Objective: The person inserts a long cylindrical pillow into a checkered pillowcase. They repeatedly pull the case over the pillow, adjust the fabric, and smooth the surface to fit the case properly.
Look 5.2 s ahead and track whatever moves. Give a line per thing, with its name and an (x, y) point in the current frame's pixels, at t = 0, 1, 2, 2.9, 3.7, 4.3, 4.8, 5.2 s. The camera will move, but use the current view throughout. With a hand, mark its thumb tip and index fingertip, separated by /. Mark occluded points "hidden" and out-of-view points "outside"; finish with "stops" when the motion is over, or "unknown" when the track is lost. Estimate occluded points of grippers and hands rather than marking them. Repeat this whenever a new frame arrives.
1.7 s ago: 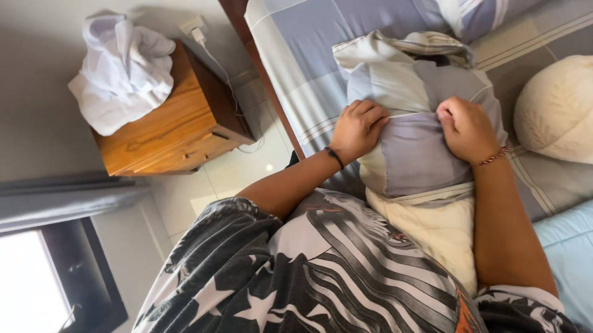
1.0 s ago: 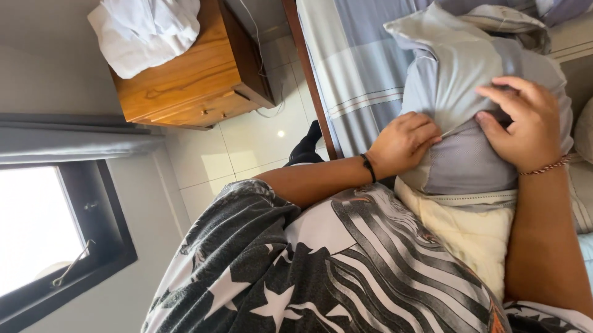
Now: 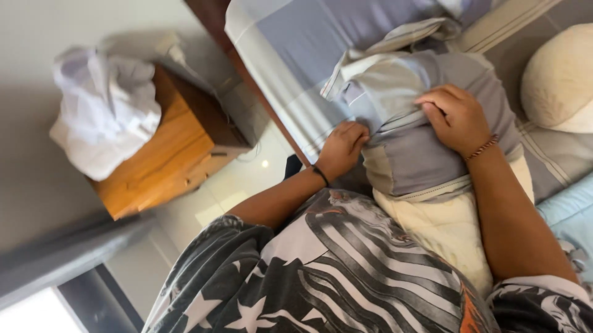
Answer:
cream quilted pillow: (443, 227) (419, 243) (476, 157) (492, 157) (489, 157) (502, 151) (492, 149) (477, 153)
purple-grey checkered pillowcase: (424, 116) (441, 149) outside outside outside outside outside outside
left hand: (367, 138)/(364, 136) (396, 113)/(393, 101) (469, 131)/(494, 94) (464, 128)/(487, 95) (470, 133)/(496, 99) (492, 129)/(527, 90) (572, 59)/outside (509, 94)/(512, 94)
right hand: (423, 106)/(421, 106) (520, 212)/(518, 219) outside outside outside outside outside (570, 143)/(572, 144)

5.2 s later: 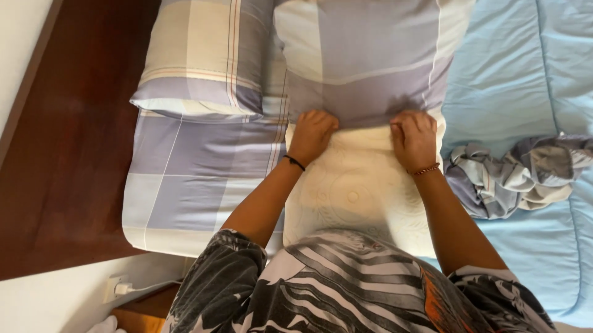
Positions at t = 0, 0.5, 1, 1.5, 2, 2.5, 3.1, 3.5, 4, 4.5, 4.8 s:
cream quilted pillow: (359, 176) (363, 163) (358, 187) (369, 190) (364, 187) (361, 185) (356, 184) (352, 181) (363, 178) (360, 191) (357, 185)
purple-grey checkered pillowcase: (366, 60) (361, 50) (371, 76) (362, 72) (357, 71) (366, 67) (359, 69) (361, 70) (354, 63) (354, 80) (356, 75)
left hand: (335, 131)/(337, 130) (327, 117)/(324, 107) (325, 152)/(325, 149) (328, 166)/(325, 162) (327, 108)/(326, 92) (334, 106)/(334, 108) (326, 103)/(326, 105) (328, 120)/(329, 123) (319, 105)/(319, 108) stops
right hand: (394, 126)/(395, 125) (401, 98)/(404, 92) (401, 175)/(401, 173) (422, 99)/(416, 89) (422, 109)/(419, 109) (410, 89)/(412, 77) (365, 100)/(369, 104) (363, 121)/(365, 121) (436, 53)/(431, 45) (431, 98)/(427, 97) (436, 97)/(433, 96)

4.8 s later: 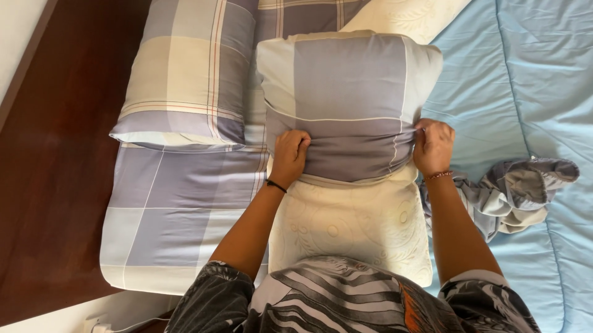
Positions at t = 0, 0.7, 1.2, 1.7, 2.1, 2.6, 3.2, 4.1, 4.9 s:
purple-grey checkered pillowcase: (345, 107) (344, 109) (345, 102) (333, 114) (347, 115) (336, 115) (335, 107) (346, 112) (342, 113)
left hand: (306, 139)/(307, 140) (273, 112)/(273, 111) (279, 117)/(280, 109) (278, 112)/(279, 113) (289, 146)/(290, 146) (314, 155)/(298, 132) (311, 151)/(296, 127) (304, 156)/(303, 154) (305, 172)/(296, 153)
right hand: (421, 129)/(418, 128) (419, 122)/(419, 121) (425, 103)/(422, 100) (386, 94)/(385, 97) (402, 143)/(402, 144) (410, 113)/(408, 102) (405, 132)/(405, 128) (402, 141)/(397, 132) (422, 176)/(420, 172)

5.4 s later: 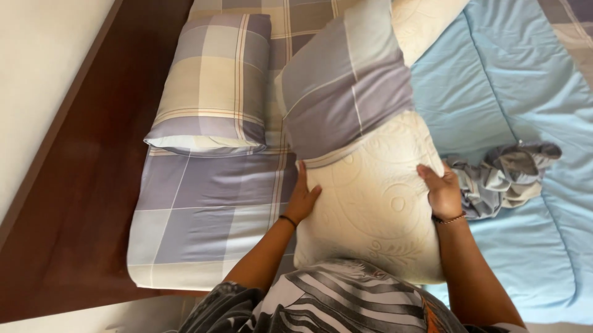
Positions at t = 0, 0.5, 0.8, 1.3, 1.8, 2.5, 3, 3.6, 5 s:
cream quilted pillow: (369, 199) (380, 175) (362, 172) (362, 178) (364, 185) (360, 181) (376, 175) (373, 194) (370, 177)
purple-grey checkered pillowcase: (347, 88) (393, 62) (375, 71) (372, 73) (384, 75) (367, 79) (381, 71) (379, 94) (391, 75)
left hand: (322, 187)/(300, 161) (346, 129)/(339, 99) (347, 124)/(346, 89) (350, 134)/(338, 108) (336, 135)/(345, 116) (314, 141)/(323, 113) (321, 129)/(324, 113) (324, 157)/(328, 146) (339, 84)/(340, 79)
right hand: (421, 169)/(417, 163) (365, 173)/(378, 152) (323, 185)/(326, 163) (382, 121)/(390, 97) (374, 144)/(377, 134) (419, 160)/(417, 157) (430, 153)/(442, 149) (423, 141)/(422, 134) (390, 113)/(390, 115)

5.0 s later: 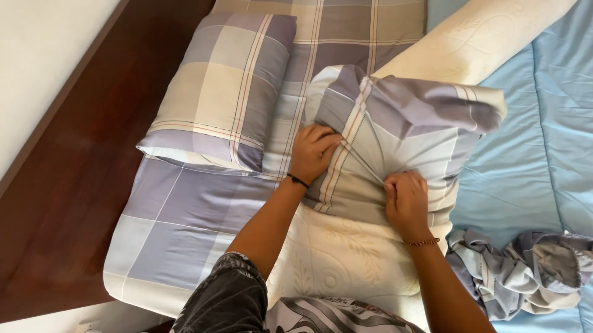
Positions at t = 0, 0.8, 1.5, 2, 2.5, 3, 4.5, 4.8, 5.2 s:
cream quilted pillow: (357, 250) (358, 252) (363, 250) (359, 256) (364, 255) (361, 264) (355, 280) (355, 286) (358, 282)
purple-grey checkered pillowcase: (394, 143) (376, 147) (375, 139) (385, 146) (385, 142) (384, 146) (377, 171) (388, 177) (378, 173)
left hand: (338, 141)/(339, 136) (332, 185)/(325, 169) (321, 176)/(316, 157) (323, 177)/(319, 158) (323, 176)/(322, 174) (344, 217)/(336, 199) (303, 156)/(306, 139) (316, 148)/(316, 145) (292, 177)/(294, 177)
right hand: (388, 183)/(388, 184) (435, 160)/(436, 157) (439, 186)/(444, 177) (434, 221)/(431, 221) (421, 203)/(422, 198) (399, 229)/(405, 218) (390, 178)/(393, 176) (399, 210)/(400, 211) (411, 199)/(413, 197)

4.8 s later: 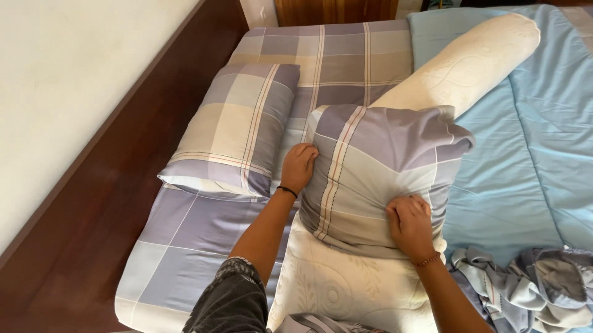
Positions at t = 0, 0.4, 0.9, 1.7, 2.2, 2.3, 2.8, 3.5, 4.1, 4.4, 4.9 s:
cream quilted pillow: (352, 279) (355, 276) (361, 269) (360, 272) (360, 266) (359, 265) (358, 271) (355, 251) (296, 269) (284, 269) (291, 277)
purple-grey checkered pillowcase: (380, 178) (371, 175) (367, 168) (373, 172) (378, 164) (378, 163) (380, 167) (343, 139) (279, 160) (271, 160) (274, 166)
left hand: (315, 154)/(315, 152) (293, 181)/(295, 181) (329, 177)/(301, 162) (326, 177)/(301, 162) (327, 180)/(325, 172) (327, 177)/(326, 173) (327, 209)/(326, 200) (299, 235)/(294, 215) (274, 190)/(274, 176) (267, 191)/(265, 176) (257, 215)/(254, 215)
right hand: (390, 206)/(391, 208) (401, 198)/(403, 196) (423, 158)/(424, 158) (426, 191)/(426, 189) (406, 206)/(414, 190) (404, 201)/(406, 194) (412, 232)/(416, 220) (387, 222)/(386, 217) (267, 232)/(277, 207) (251, 240)/(254, 230) (358, 248)/(360, 241)

